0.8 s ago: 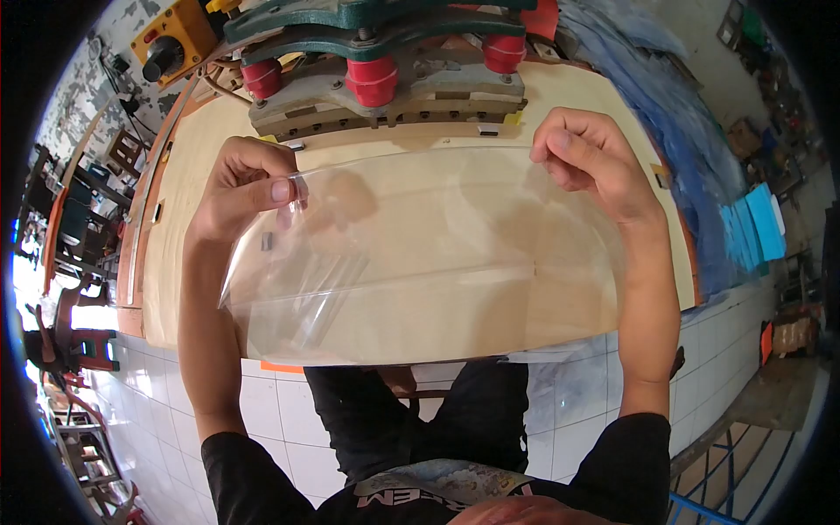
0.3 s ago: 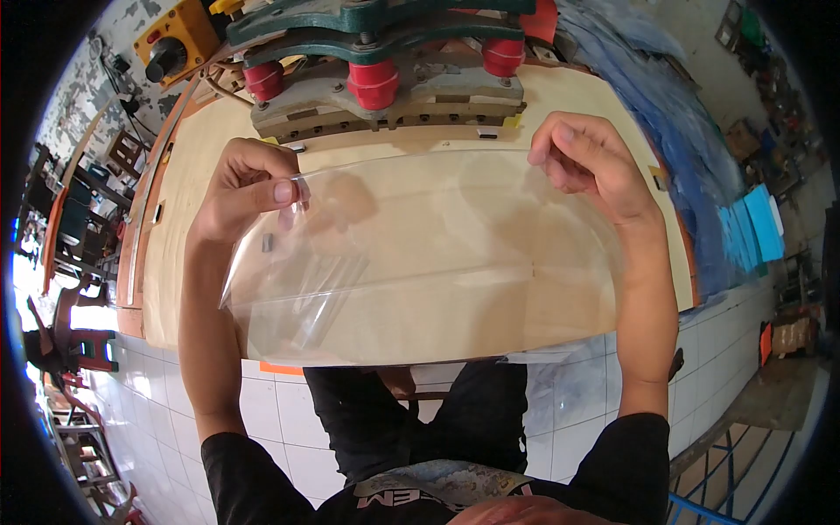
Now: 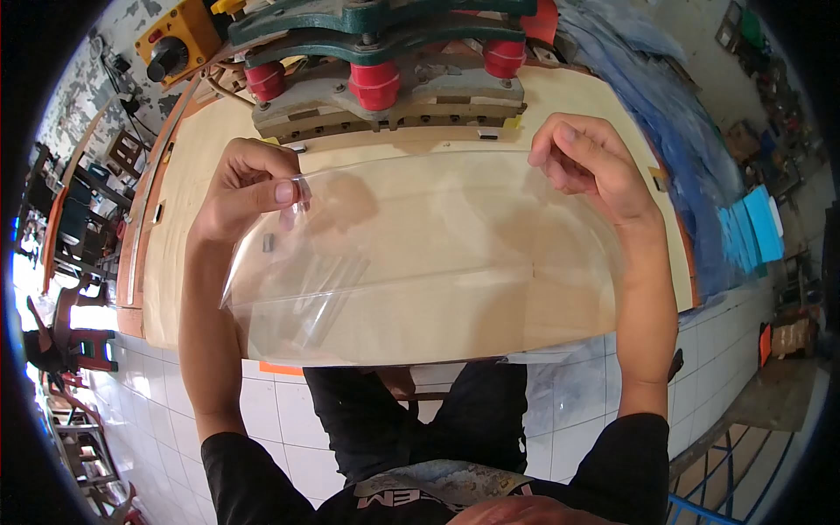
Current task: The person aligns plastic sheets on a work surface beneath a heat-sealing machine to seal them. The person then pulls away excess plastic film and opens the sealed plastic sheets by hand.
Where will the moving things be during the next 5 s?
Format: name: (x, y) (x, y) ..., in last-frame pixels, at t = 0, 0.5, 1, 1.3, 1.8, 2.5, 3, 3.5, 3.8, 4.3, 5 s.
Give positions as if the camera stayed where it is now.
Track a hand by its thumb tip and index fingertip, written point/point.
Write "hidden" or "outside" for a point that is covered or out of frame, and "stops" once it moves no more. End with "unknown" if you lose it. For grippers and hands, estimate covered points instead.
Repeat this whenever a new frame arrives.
clear plastic sheet: (423, 257) (420, 259) (413, 267) (414, 278) (414, 281) (412, 278) (400, 267) (391, 264) stops
left hand: (283, 197)/(291, 197) (285, 197)/(293, 199) (291, 200)/(298, 202) (318, 210)/(324, 213) (345, 215)/(347, 219) (342, 204)/(345, 206) (294, 177)/(299, 190) (265, 180)/(278, 190) (271, 183)/(286, 186) (281, 187)/(295, 186) (282, 184)/(296, 186)
right hand: (560, 125)/(540, 165) (544, 156)/(539, 169) (534, 192)/(527, 186) (515, 202)/(510, 195) (497, 211)/(498, 213) (497, 203)/(497, 209) (514, 185)/(511, 189) (519, 179)/(518, 183) (515, 181)/(516, 184) stops

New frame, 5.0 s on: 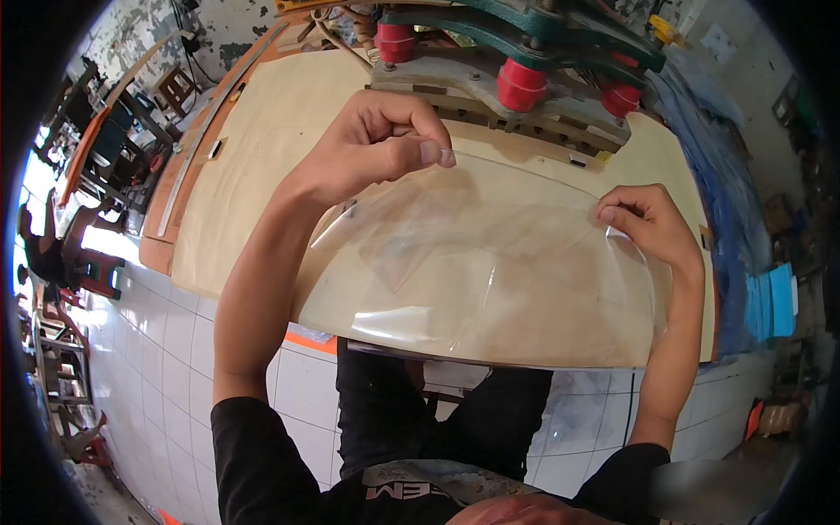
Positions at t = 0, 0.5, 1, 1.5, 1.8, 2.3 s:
left hand: (428, 152)/(435, 158) (427, 149)/(433, 157) (429, 147)/(431, 157) (431, 146)/(433, 157) (429, 147)/(435, 160) (413, 164)/(430, 159)

